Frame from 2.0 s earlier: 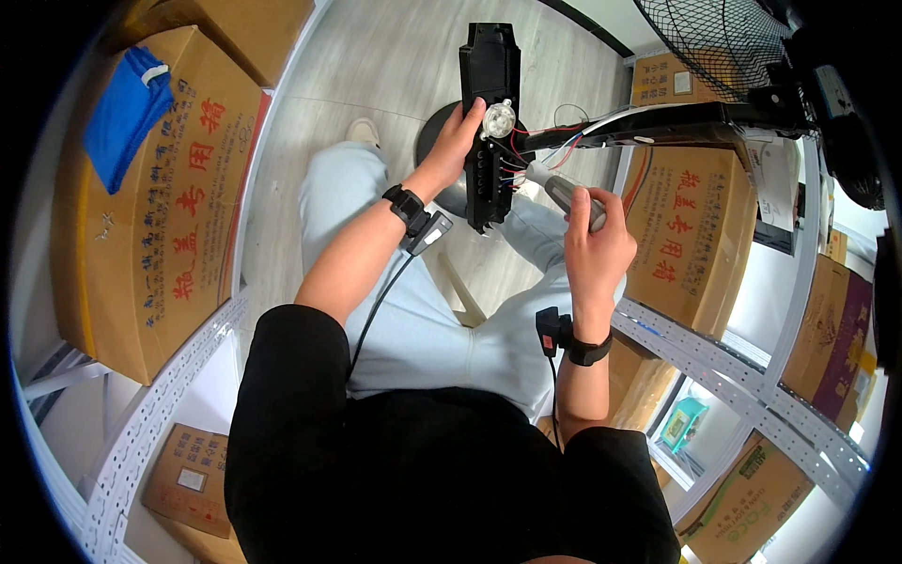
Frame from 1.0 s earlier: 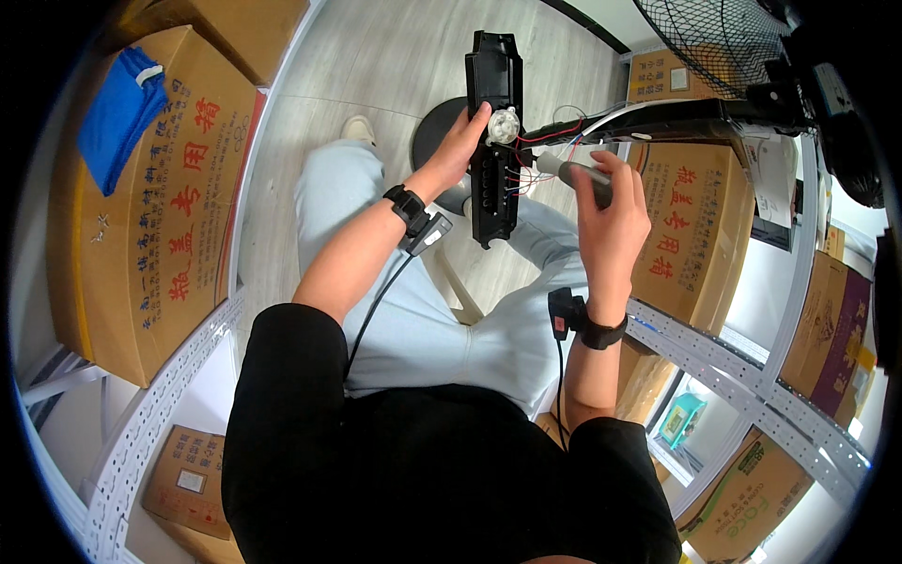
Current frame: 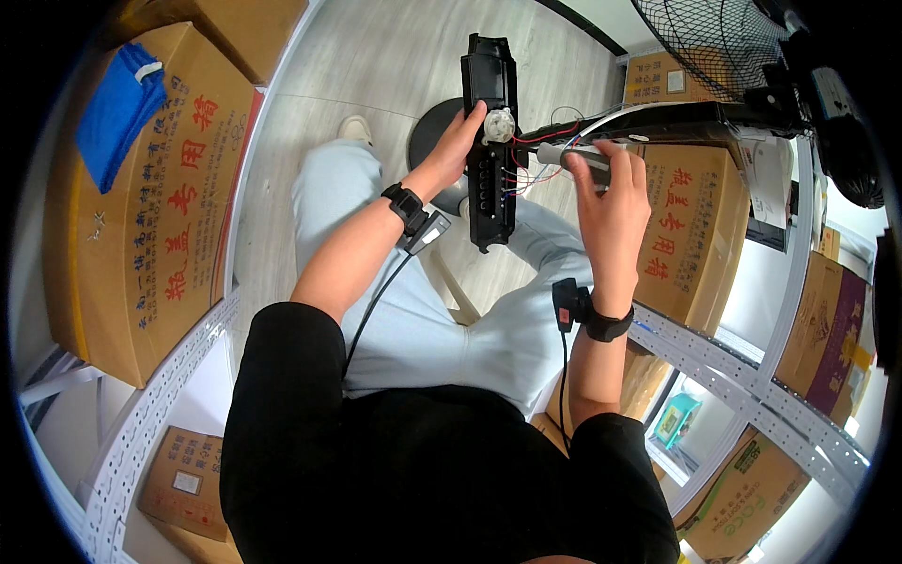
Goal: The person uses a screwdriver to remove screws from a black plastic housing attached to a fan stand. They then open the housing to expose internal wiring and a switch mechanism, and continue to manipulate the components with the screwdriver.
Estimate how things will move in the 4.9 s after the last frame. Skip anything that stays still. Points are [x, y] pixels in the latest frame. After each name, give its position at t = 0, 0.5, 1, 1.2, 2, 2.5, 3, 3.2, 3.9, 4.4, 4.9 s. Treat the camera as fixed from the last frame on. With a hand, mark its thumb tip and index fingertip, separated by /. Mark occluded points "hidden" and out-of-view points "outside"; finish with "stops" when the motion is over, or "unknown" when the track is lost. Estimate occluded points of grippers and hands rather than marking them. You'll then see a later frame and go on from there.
black plastic switch housing: [490, 144] [491, 145] [488, 146] [488, 146] [487, 150] [494, 150] [494, 153] [493, 151] [469, 151] [482, 151] [485, 151]
gray-handled screwdriver: [569, 159] [570, 161] [564, 157] [566, 164] [583, 158] [581, 148] [578, 148] [585, 153] [569, 204] [571, 170] [566, 162]
left hand: [482, 102]/[498, 108] [482, 102]/[497, 108] [481, 102]/[495, 111] [481, 103]/[495, 111] [472, 103]/[461, 95] [483, 112]/[486, 80] [490, 116]/[499, 109] [487, 113]/[494, 109] [451, 94]/[454, 81] [487, 113]/[448, 70] [490, 117]/[473, 105]
right hand: [573, 162]/[594, 145] [566, 170]/[593, 146] [566, 165]/[592, 144] [573, 169]/[597, 146] [592, 169]/[615, 159] [590, 160]/[613, 152] [590, 154]/[612, 148] [599, 160]/[617, 157] [593, 218]/[582, 211] [580, 180]/[598, 182] [572, 171]/[596, 171]

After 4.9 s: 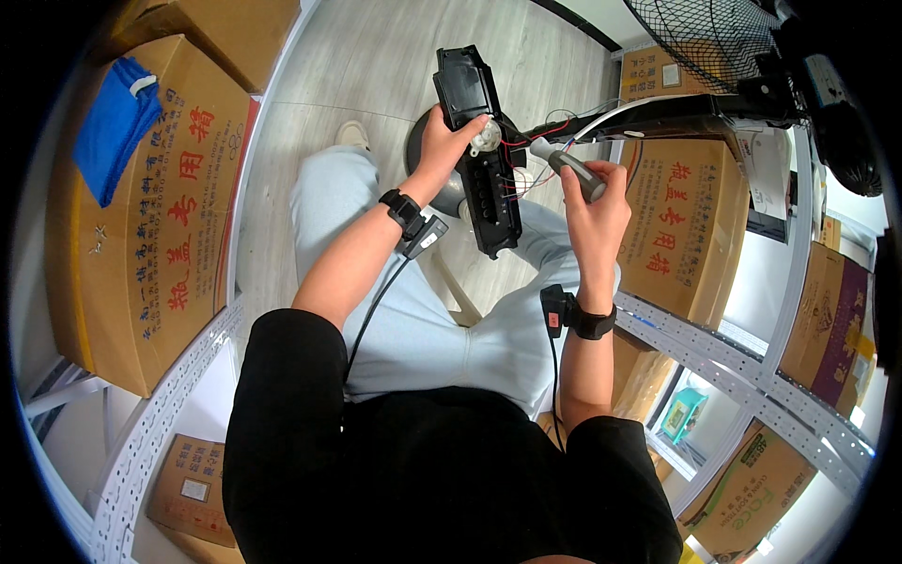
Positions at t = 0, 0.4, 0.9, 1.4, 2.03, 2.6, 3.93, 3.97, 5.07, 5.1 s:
gray-handled screwdriver: [561, 161] [565, 154] [564, 136] [557, 129] [565, 130] stops
left hand: [485, 119]/[467, 107] [492, 126]/[474, 106] [495, 138]/[481, 110] stops
right hand: [567, 169]/[592, 168] [570, 162]/[592, 155] [564, 134]/[588, 134] [555, 126]/[573, 114] [571, 128]/[592, 113] [565, 113]/[594, 102] [570, 126]/[591, 103] [569, 126]/[590, 105] [582, 135]/[598, 120] [583, 136]/[598, 120]

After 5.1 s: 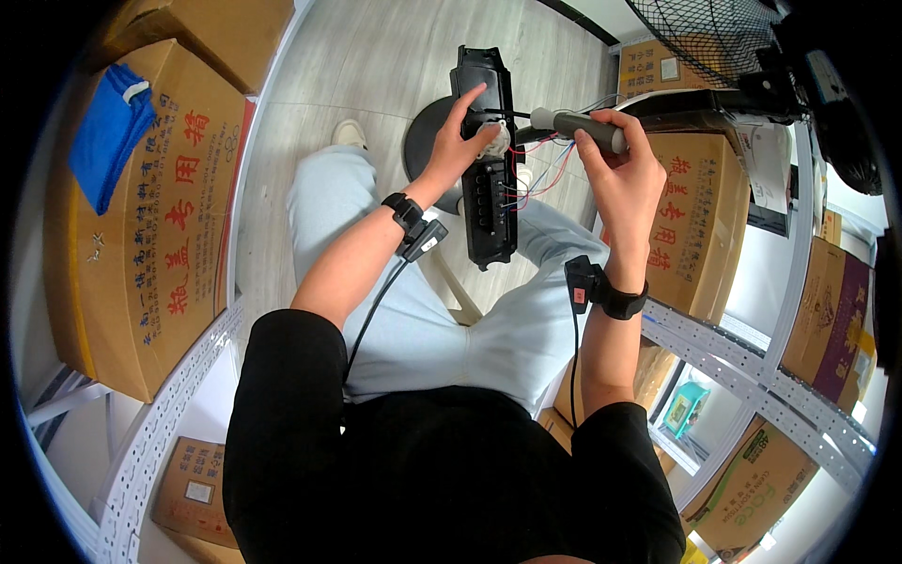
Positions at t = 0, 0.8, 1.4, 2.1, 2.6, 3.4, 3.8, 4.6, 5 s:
gray-handled screwdriver: [567, 124] [580, 129] [595, 161] [561, 184] [548, 183] [548, 173] stops
left hand: [497, 130]/[482, 86] [478, 114]/[478, 106] [474, 117]/[454, 79] [481, 120]/[458, 76] stops
right hand: [583, 134]/[598, 118] [595, 141]/[612, 125] [612, 176]/[629, 162] [575, 198]/[590, 182] [559, 200]/[568, 179] [551, 171]/[571, 161] [560, 176]/[588, 172] [559, 170]/[576, 146] [553, 166]/[575, 139]

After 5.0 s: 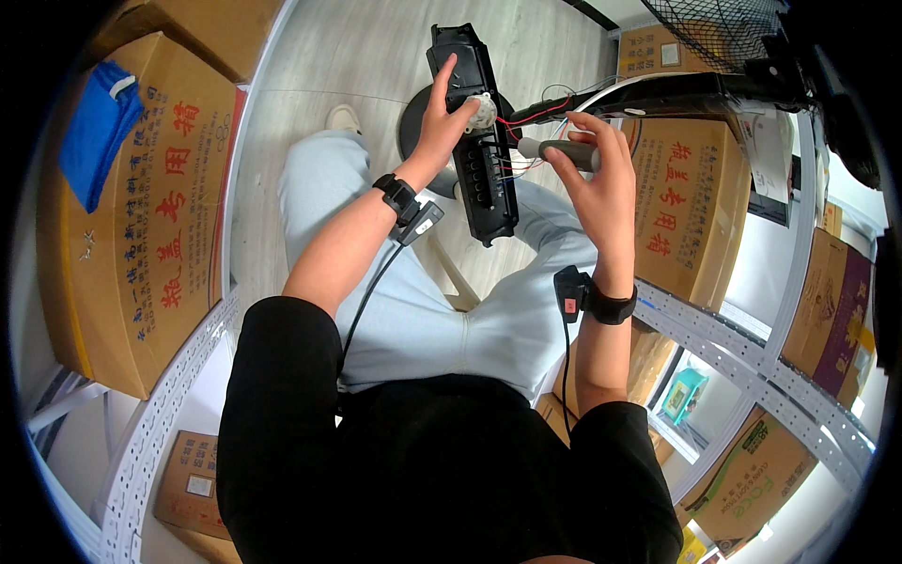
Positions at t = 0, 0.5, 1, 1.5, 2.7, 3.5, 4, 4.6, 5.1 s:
gray-handled screwdriver: [551, 151] [546, 148] [552, 151] [551, 148] [555, 152] [577, 148] [545, 162] [546, 162] [565, 121]
left hand: [477, 103]/[453, 58] [476, 105]/[453, 60] [478, 104]/[455, 60] [477, 103]/[454, 58] [476, 105]/[452, 59] [478, 104]/[460, 61] [477, 104]/[457, 61] [477, 102]/[458, 60] [474, 92]/[474, 78]
right hand: [551, 147]/[574, 118] [544, 154]/[568, 134] [560, 157]/[575, 135] [555, 150]/[570, 126] [556, 159]/[577, 127] [587, 149]/[605, 142] [549, 161]/[567, 152] [553, 160]/[567, 152] [577, 125]/[596, 123]

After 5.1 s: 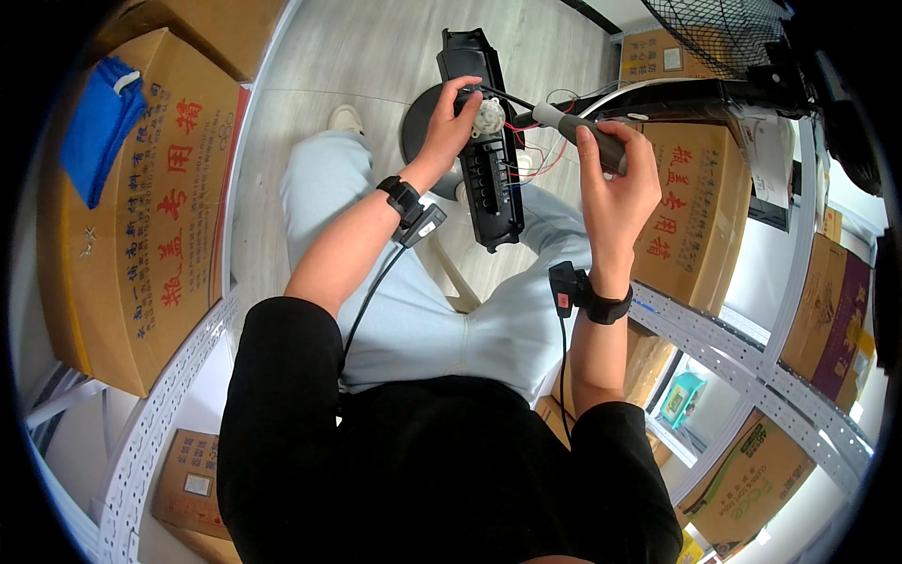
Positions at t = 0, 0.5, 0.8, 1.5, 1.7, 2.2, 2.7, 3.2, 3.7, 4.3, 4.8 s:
black plastic switch housing: [483, 138] [483, 139] [478, 141] [477, 134] [473, 130] [471, 129] stops
gray-handled screwdriver: [571, 127] [566, 126] [580, 136] [586, 216] [582, 227] [576, 227] [564, 219] [565, 216] [565, 220] [566, 211] [558, 215]
left hand: [480, 95]/[479, 81] [478, 96]/[479, 87] [460, 92]/[462, 75] [460, 89]/[446, 59] [455, 84]/[437, 54] stops
right hand: [583, 130]/[602, 129] [577, 127]/[596, 128] [592, 139]/[610, 139] [601, 214]/[617, 213] [594, 224]/[609, 222] [583, 226]/[597, 220] [567, 215]/[590, 202] [569, 214]/[588, 199] [565, 212]/[583, 193] [573, 204]/[594, 195] [557, 217]/[571, 195]

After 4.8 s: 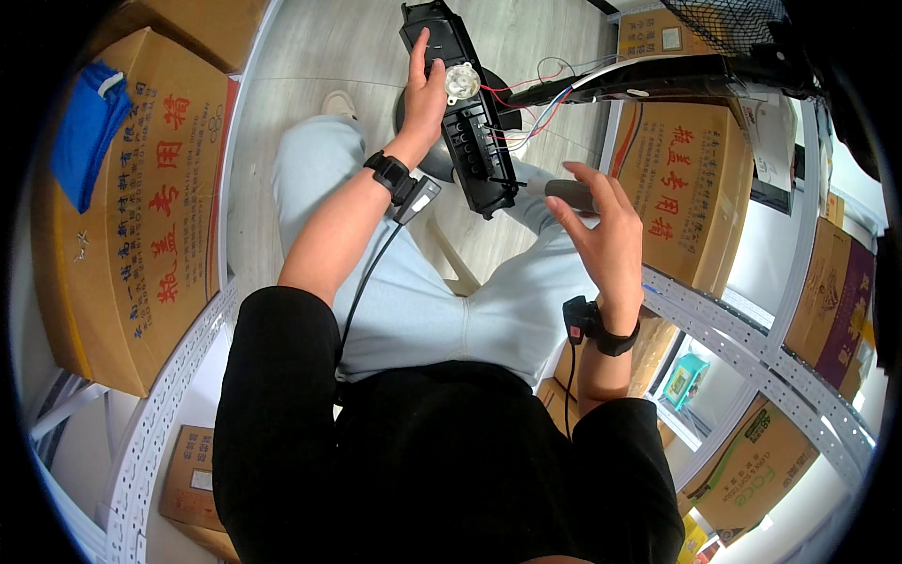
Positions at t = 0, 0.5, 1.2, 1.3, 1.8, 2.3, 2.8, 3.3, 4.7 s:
left hand: [443, 61]/[428, 32] [443, 62]/[428, 33] [435, 61]/[395, 33] stops
right hand: [557, 195]/[571, 172] [564, 191]/[576, 176] [565, 195]/[578, 174] [559, 196]/[573, 172] [566, 191]/[580, 169] [567, 194]/[578, 168] [566, 197]/[581, 173] [562, 195]/[585, 167] [557, 203]/[577, 190]

